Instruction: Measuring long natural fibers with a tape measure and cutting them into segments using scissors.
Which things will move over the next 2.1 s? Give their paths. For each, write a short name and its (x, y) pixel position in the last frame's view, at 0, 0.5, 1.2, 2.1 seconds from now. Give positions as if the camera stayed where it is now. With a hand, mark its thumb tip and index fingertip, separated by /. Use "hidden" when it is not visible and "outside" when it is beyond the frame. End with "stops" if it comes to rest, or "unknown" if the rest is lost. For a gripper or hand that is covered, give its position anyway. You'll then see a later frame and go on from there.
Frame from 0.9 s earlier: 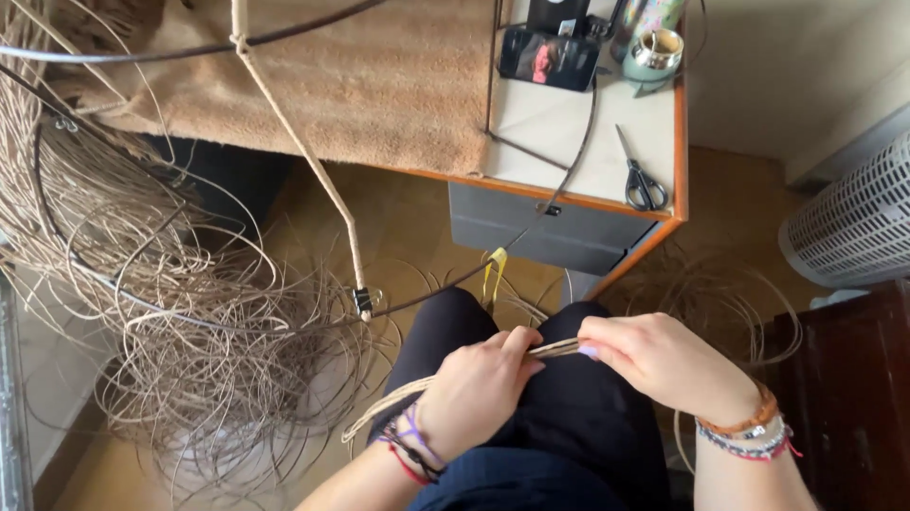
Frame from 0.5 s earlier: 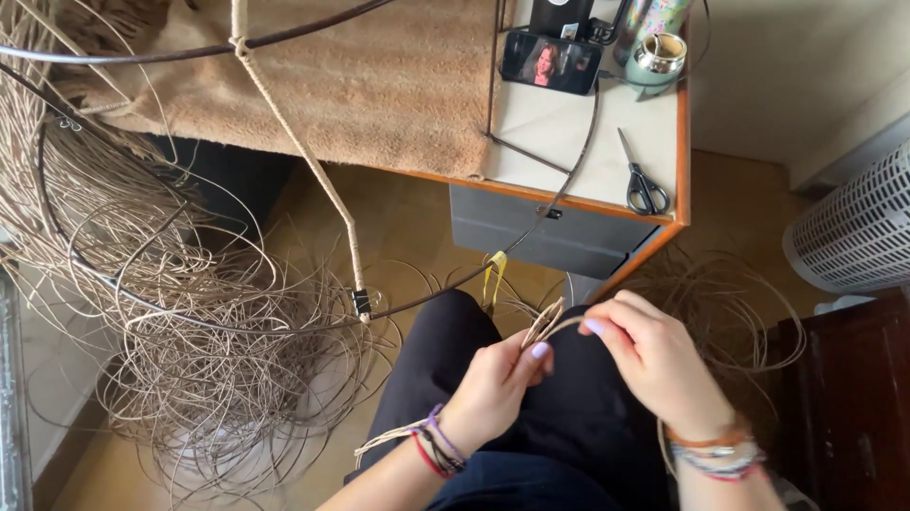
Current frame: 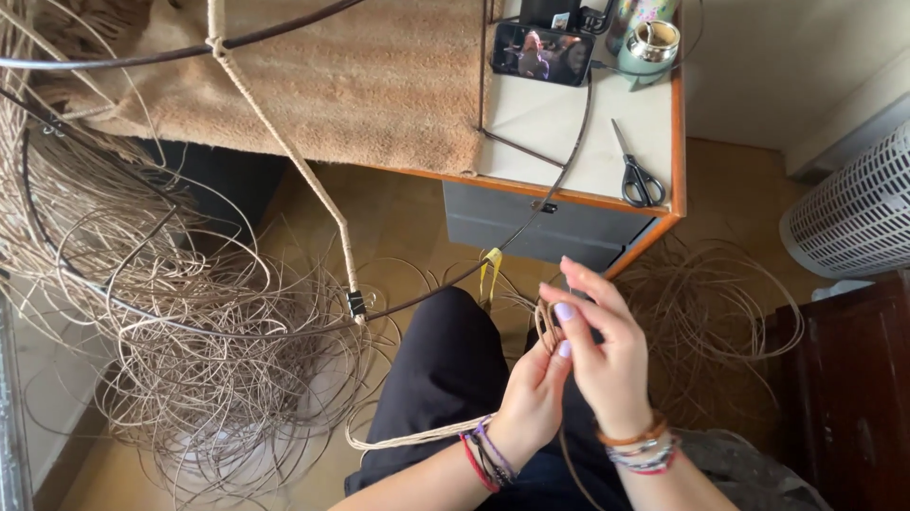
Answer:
bunch of long beige fiber strands: (547, 329) (507, 321) (463, 396) (530, 330)
left hand: (569, 348)/(586, 324) (390, 238)/(412, 246) (592, 393)/(602, 342) (438, 352)/(437, 340)
right hand: (561, 313)/(544, 291) (580, 369)/(579, 385) (630, 393)/(635, 402) (646, 331)/(653, 351)

